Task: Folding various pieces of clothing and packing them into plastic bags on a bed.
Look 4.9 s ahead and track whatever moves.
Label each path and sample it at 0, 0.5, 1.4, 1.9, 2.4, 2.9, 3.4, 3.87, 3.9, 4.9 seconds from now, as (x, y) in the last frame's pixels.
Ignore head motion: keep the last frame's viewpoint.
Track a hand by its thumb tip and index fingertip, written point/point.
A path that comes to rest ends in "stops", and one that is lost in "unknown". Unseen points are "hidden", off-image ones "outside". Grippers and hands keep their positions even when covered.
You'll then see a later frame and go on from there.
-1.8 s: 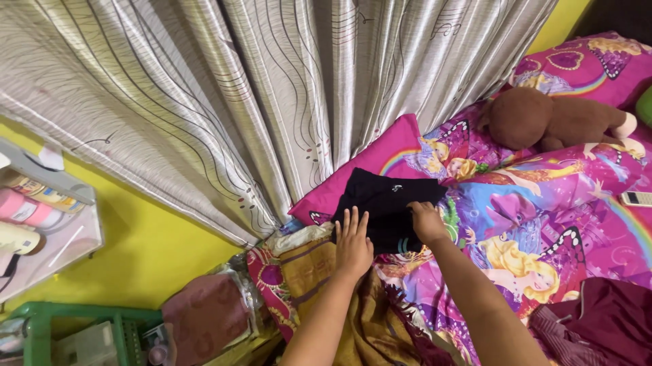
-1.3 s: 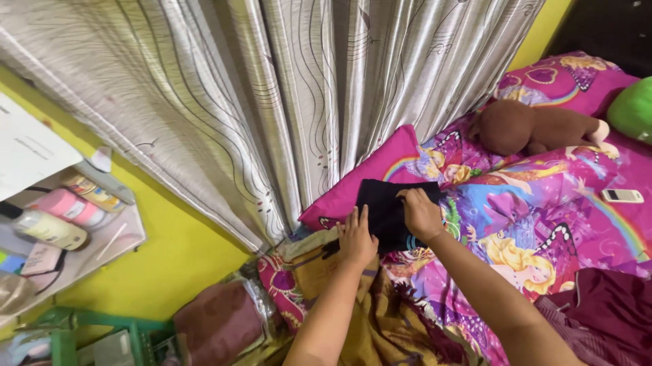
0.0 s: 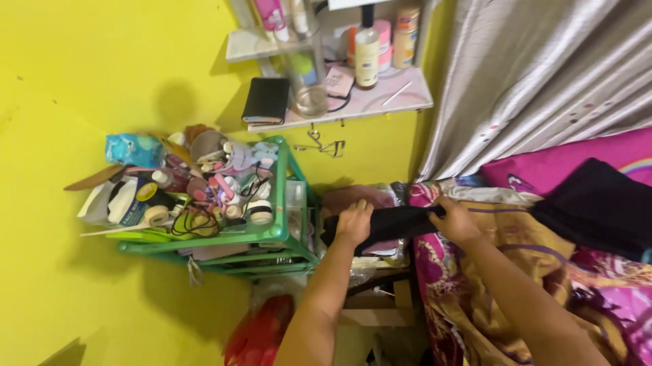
black folded shirt with white logo: (392, 223) (355, 195) (360, 216) (354, 219) stops
left hand: (365, 219)/(368, 210) (336, 199)/(342, 194) (367, 226)/(360, 208) (368, 224)/(360, 207) (371, 221)/(362, 201) (422, 207)/(426, 171) (578, 220)/(615, 167) outside outside outside
right hand: (429, 215)/(436, 205) (390, 205)/(395, 197) (368, 226)/(366, 209) (368, 225)/(366, 208) (394, 227)/(392, 201) (488, 194)/(494, 145) outside outside outside (651, 272)/outside

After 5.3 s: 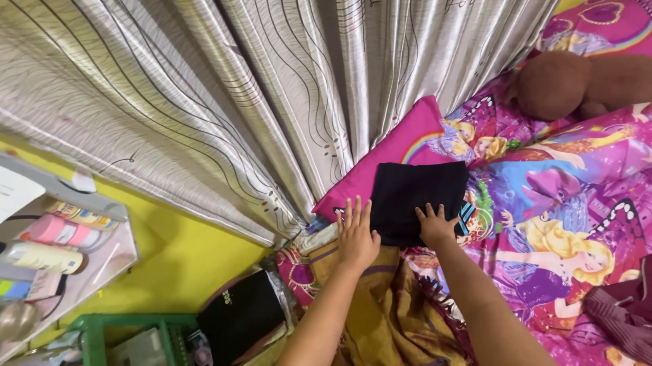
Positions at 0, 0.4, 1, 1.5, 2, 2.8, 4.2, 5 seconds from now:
plain black folded garment: (418, 199) (418, 199) (406, 202) (406, 195) (402, 198) (405, 197) (403, 195) (419, 199)
left hand: (374, 232)/(367, 198) (376, 245)/(366, 212) (385, 247)/(374, 211) (410, 233)/(409, 202) (391, 230)/(401, 204) (390, 220)/(402, 199) (380, 208)/(381, 188) (404, 217)/(400, 205)
right hand: (422, 236)/(416, 206) (423, 219)/(418, 209) (427, 217)/(412, 203) (426, 232)/(410, 212) (426, 191)/(445, 190) (420, 196)/(431, 187) (433, 187)/(434, 184) (423, 222)/(420, 213)

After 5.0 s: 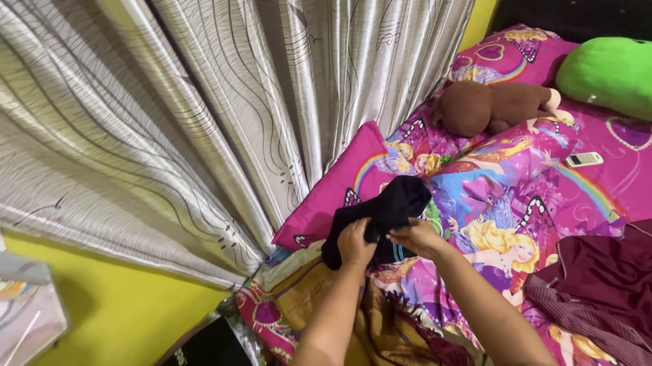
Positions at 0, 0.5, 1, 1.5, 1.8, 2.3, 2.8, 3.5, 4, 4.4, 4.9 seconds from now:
plain black folded garment: (385, 211) (359, 240) (255, 302) outside outside outside outside outside stops
left hand: (376, 228)/(371, 216) (338, 272)/(341, 253) outside/(227, 334) outside outside outside outside outside outside outside outside
right hand: (393, 232)/(389, 224) (353, 220)/(354, 222) (262, 296)/(263, 292) outside/(172, 356) (181, 359)/(179, 356) (206, 353)/(203, 323) outside outside/(204, 358) outside outside outside/(393, 345)

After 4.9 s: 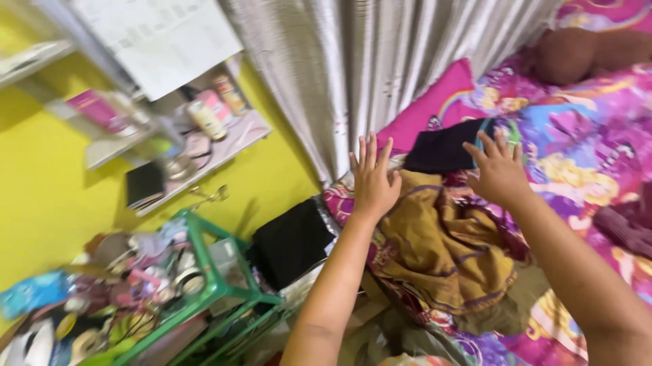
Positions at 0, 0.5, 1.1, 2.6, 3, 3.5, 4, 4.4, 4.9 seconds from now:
black garment with blue stripes: (448, 148) (448, 148) (448, 148) (453, 131) (421, 134) (351, 182) (297, 223) (290, 226) (296, 236)
left hand: (396, 172)/(390, 138) (460, 142)/(462, 109) (475, 132)/(472, 106) (455, 151)/(443, 112) (432, 160)/(422, 124) (336, 211)/(339, 189) (284, 236)/(288, 223) (287, 241)/(288, 229) (295, 242)/(283, 233)
right hand: (467, 178)/(464, 144) (508, 157)/(512, 123) (490, 152)/(498, 127) (468, 113)/(474, 111) (443, 117)/(447, 115) (360, 177)/(366, 171) (308, 211)/(313, 199) (298, 214)/(299, 207) (302, 221)/(300, 200)

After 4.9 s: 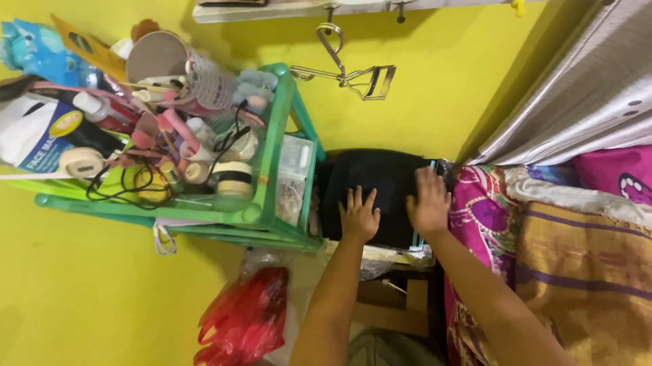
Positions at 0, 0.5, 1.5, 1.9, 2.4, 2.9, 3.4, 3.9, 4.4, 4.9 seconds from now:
black garment with blue stripes: (381, 198) (377, 204) (402, 192) stops
mustard cloth with purple stripes, bunched with white fabric: (586, 285) (586, 285) (586, 285) (586, 285) (586, 285) (586, 285) (586, 285) (586, 285) outside outside
left hand: (379, 209)/(374, 187) (385, 228)/(373, 194) (569, 294)/(578, 236) unknown
right hand: (412, 193)/(435, 164) (386, 218)/(389, 192) outside unknown

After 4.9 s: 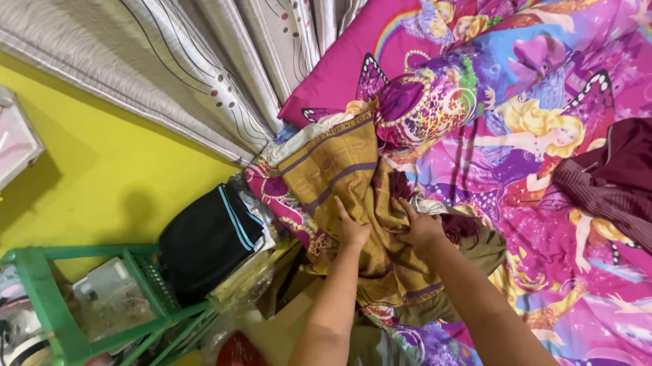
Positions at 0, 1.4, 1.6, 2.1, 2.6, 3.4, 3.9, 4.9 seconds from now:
mustard cloth with purple stripes, bunched with white fabric: (369, 208) (435, 222) (460, 232) (618, 308) outside outside outside hidden
left hand: (368, 223)/(333, 196) (479, 271)/(483, 235) (527, 283)/(538, 257) outside outside outside outside outside
right hand: (397, 239)/(402, 197) (498, 290)/(508, 278) (547, 316)/(555, 303) outside outside outside outside outside

